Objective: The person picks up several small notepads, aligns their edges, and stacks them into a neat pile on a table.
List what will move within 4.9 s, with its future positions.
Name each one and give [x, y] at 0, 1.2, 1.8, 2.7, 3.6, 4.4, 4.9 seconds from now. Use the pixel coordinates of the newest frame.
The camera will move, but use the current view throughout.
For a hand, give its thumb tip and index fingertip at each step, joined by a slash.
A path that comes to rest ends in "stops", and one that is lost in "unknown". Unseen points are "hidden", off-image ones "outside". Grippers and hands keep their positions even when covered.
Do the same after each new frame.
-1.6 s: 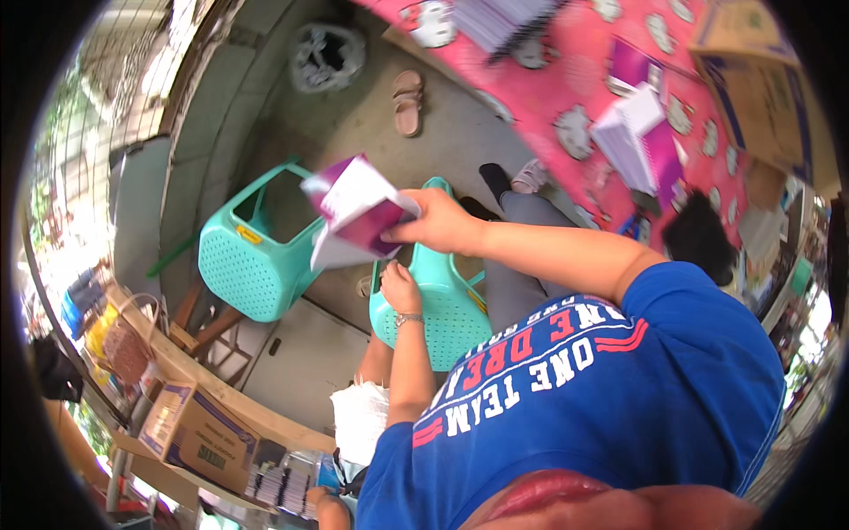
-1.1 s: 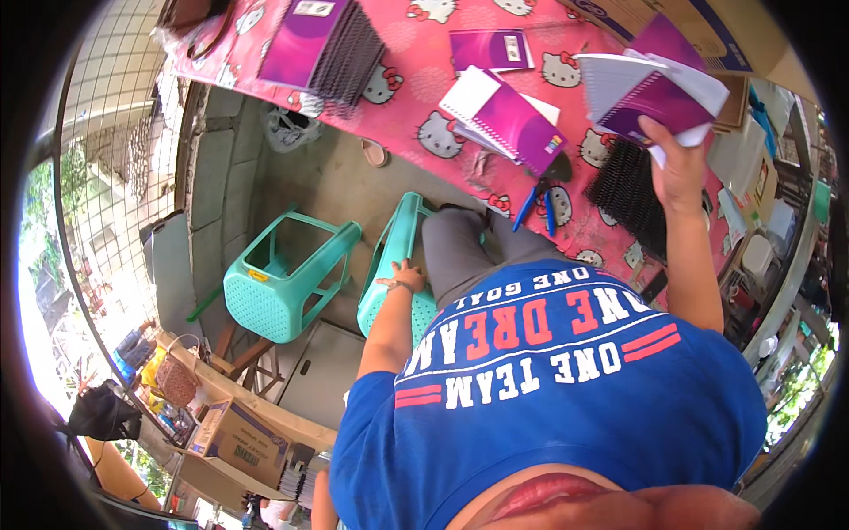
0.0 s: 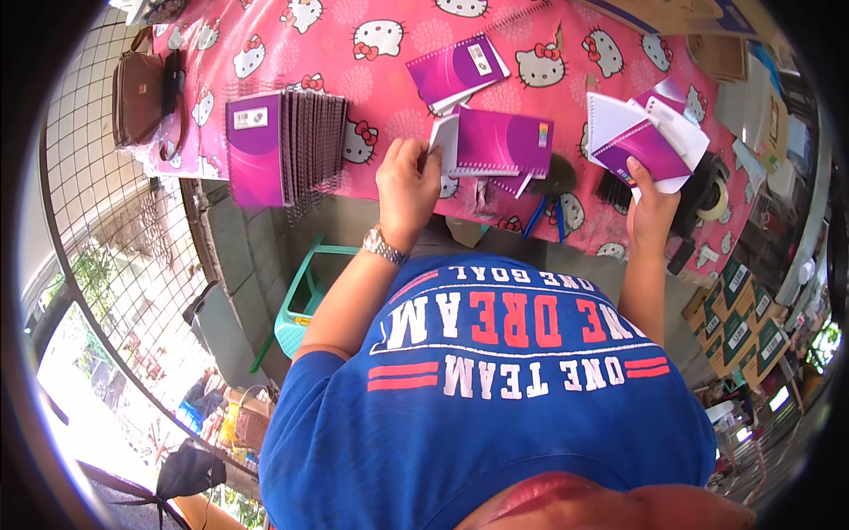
purple notepad with punched pages: [645, 143] [435, 233] [444, 236] [373, 243] [541, 131] [498, 137] [506, 144]
purple notepad with punched pages: [494, 142] [498, 179] stops
small pile of unbound notepads: [496, 166] [499, 197] stops
left hand: [438, 151]/[427, 151] [426, 238]/[431, 214] [432, 238]/[441, 216] [353, 205]/[390, 216] [497, 134]/[522, 112] [473, 140]/[452, 91] [464, 135]/[473, 103]
right hand: [634, 158]/[648, 141] [440, 250]/[430, 228] [464, 204]/[468, 182] [480, 228]/[463, 203] [535, 140]/[557, 115] [512, 152]/[559, 110] [511, 154]/[563, 114]

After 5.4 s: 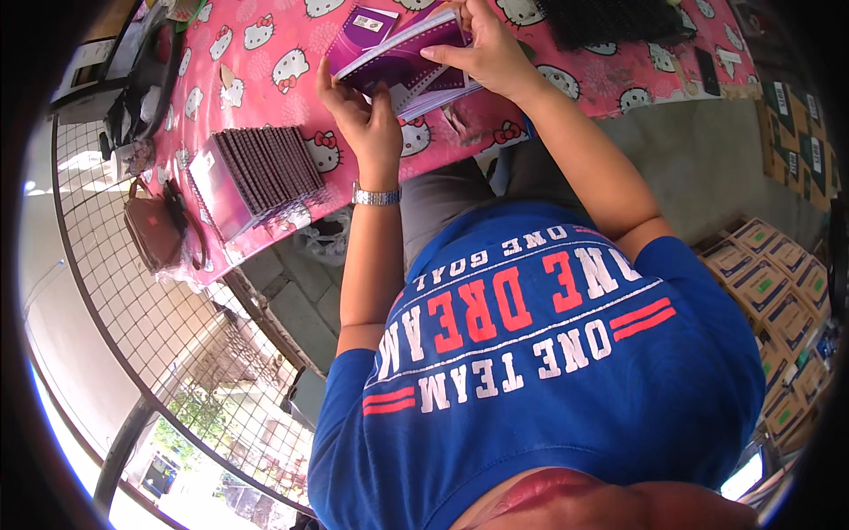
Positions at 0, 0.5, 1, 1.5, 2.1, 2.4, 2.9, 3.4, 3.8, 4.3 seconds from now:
purple notepad with punched pages: [402, 56] [407, 62] [402, 60] [393, 86] [458, 108] [459, 109] [473, 136] [477, 158] [468, 155] [463, 168]
left hand: [385, 86]/[328, 59] [394, 89]/[345, 59] [379, 82]/[364, 64] [349, 95]/[347, 78] [441, 111]/[434, 78] [438, 115]/[427, 89] [428, 131]/[422, 108] [429, 152]/[426, 134] [423, 156]/[425, 136] [410, 153]/[427, 135]
right hand: [426, 58]/[433, 1] [437, 64]/outside [442, 51]/[444, 20] [460, 105]/[436, 94] [450, 59]/[443, 34] [478, 59]/[467, 37] [498, 96]/[490, 80] [508, 122]/[498, 112] [541, 117]/[533, 99] [525, 188]/[502, 196]

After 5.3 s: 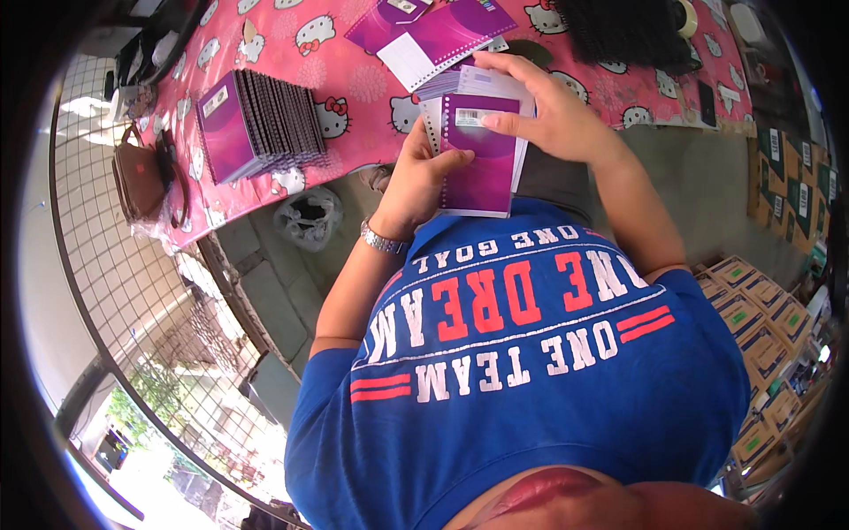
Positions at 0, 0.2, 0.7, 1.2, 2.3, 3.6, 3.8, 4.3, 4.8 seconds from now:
purple notepad with punched pages: [478, 150] [483, 156] [431, 17] [434, 34] [447, 40] [453, 50] [454, 48] [444, 54] [437, 54]
dark green flat pad: [529, 53] [529, 53] [529, 53] [529, 53] [529, 53] hidden hidden [519, 47] [486, 16]
left hand: [472, 150]/[464, 112] [478, 164]/[472, 104] [394, 37]/[384, 25] [411, 34]/[387, 1] [488, 39]/[460, 33] [459, 48]/[462, 32] [465, 47]/[465, 29] [472, 59]/[471, 41] [458, 54]/[446, 30]
right hand: [492, 107]/[480, 55] [497, 130]/[466, 81] [474, 21]/[489, 2] [452, 32]/[459, 5] [548, 11]/outside [508, 46]/[489, 34] [509, 43]/[485, 24] [519, 52]/[502, 29] [524, 27]/[505, 2]

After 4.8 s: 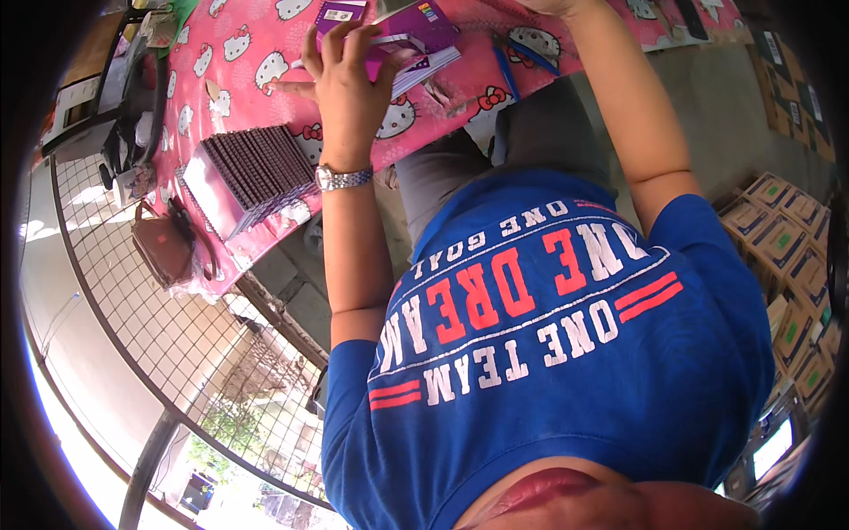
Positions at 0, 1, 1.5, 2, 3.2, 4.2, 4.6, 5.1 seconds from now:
purple notepad with punched pages: [378, 56] [379, 50] [387, 46] [388, 46] [380, 41] [158, 189] [209, 193] [209, 193]
purple notepad with punched pages: [338, 17] [338, 17] [338, 17] [338, 17] [338, 17] [338, 17] [338, 17] [312, 41]
blue-handled pliers: [513, 54] [513, 54] [513, 54] [513, 54] [465, 49] [508, 51] [513, 61] [513, 61]
dark green flat pad: [395, 5] [374, 12] [365, 15] [357, 20] [635, 15] stops
black spiral coil: hidden [461, 15] [470, 19] [442, 26] [348, 27] [140, 192] hidden hidden
left hand: [400, 48]/[377, 30] [351, 54]/[327, 50] [361, 51]/[341, 44] [364, 51]/[328, 40] [341, 52]/[334, 48] [151, 247]/[141, 238] [190, 155]/[173, 128] [204, 189]/[190, 171]
right hand: outside [432, 8]/outside [414, 15]/[387, 12] [397, 12]/[369, 11] [464, 76]/[462, 27] [502, 59]/[499, 28] outside outside

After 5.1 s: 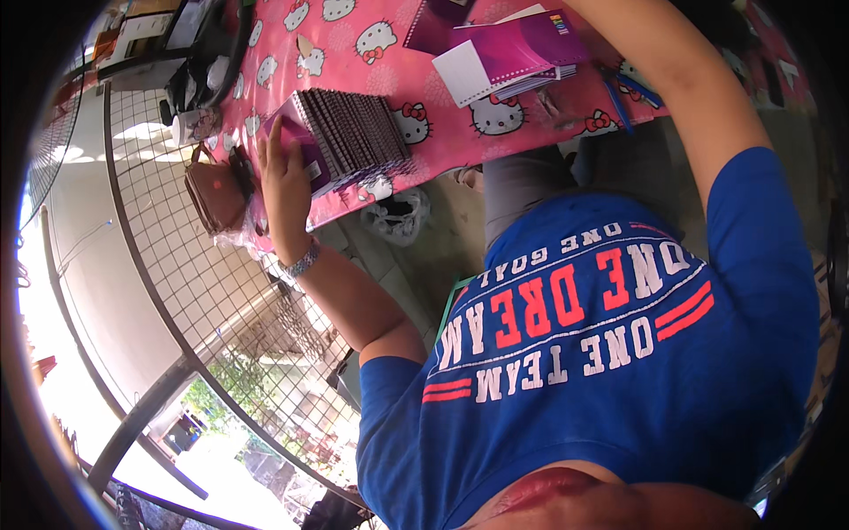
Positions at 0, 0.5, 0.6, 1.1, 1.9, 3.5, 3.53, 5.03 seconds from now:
purple notepad with punched pages: [438, 21] [527, 43] [538, 45] [544, 40] [504, 48] [513, 32] [511, 32] [461, 23]
blue-handled pliers: [622, 90] [622, 90] [622, 90] [622, 90] [622, 90] [620, 84] [620, 81] [517, 109]
dark green flat pad: [730, 75] [730, 75] [730, 75] [730, 75] [584, 29] hidden hidden hidden
left hand: [290, 140]/[277, 120] [498, 38]/[467, 7] [505, 40]/[485, 17] [517, 54]/[494, 35] [511, 60]/[482, 38] [455, 38]/[447, 32] [455, 36]/[447, 30] [422, 77]/[417, 60]
right hand: outside [556, 34]/[546, 19] [569, 43]/[552, 22] [578, 25]/[562, 9] [575, 27]/[529, 25] [606, 97]/[617, 61] [605, 94]/[616, 59] [528, 115]/[497, 94]

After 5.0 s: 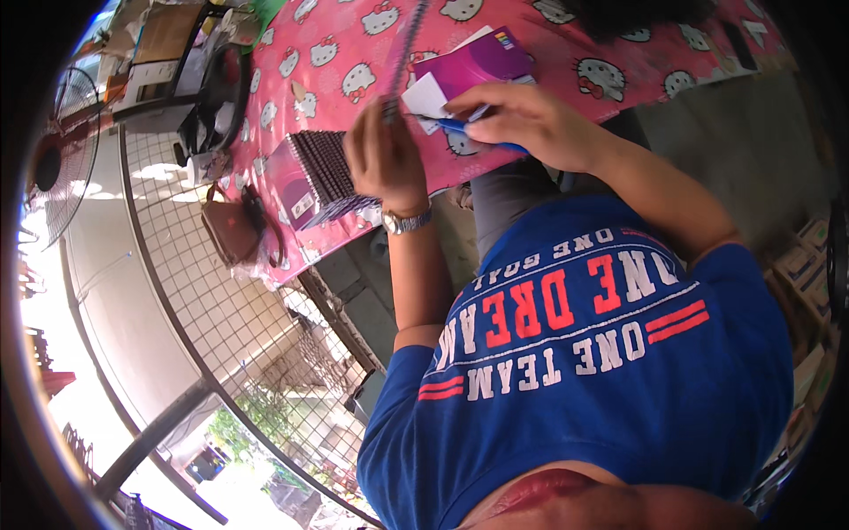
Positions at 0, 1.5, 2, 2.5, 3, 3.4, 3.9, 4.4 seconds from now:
purple notepad with punched pages: [403, 60] [297, 175] stops
blue-handled pliers: [454, 126] [582, 91] stops
left hand: [386, 111]/[376, 98] [458, 71]/[456, 54] [462, 64]/[455, 53] [478, 69]/[472, 54] [489, 69]/[477, 49] [495, 69]/[484, 51] [487, 84]/[466, 66] [476, 79]/[453, 60]
right hand: [477, 130]/[451, 116] [550, 31]/[543, 24] [495, 63]/[474, 32] [502, 54]/[481, 46] [507, 68]/[489, 46] outside [513, 61]/[484, 47] [507, 61]/[470, 53]

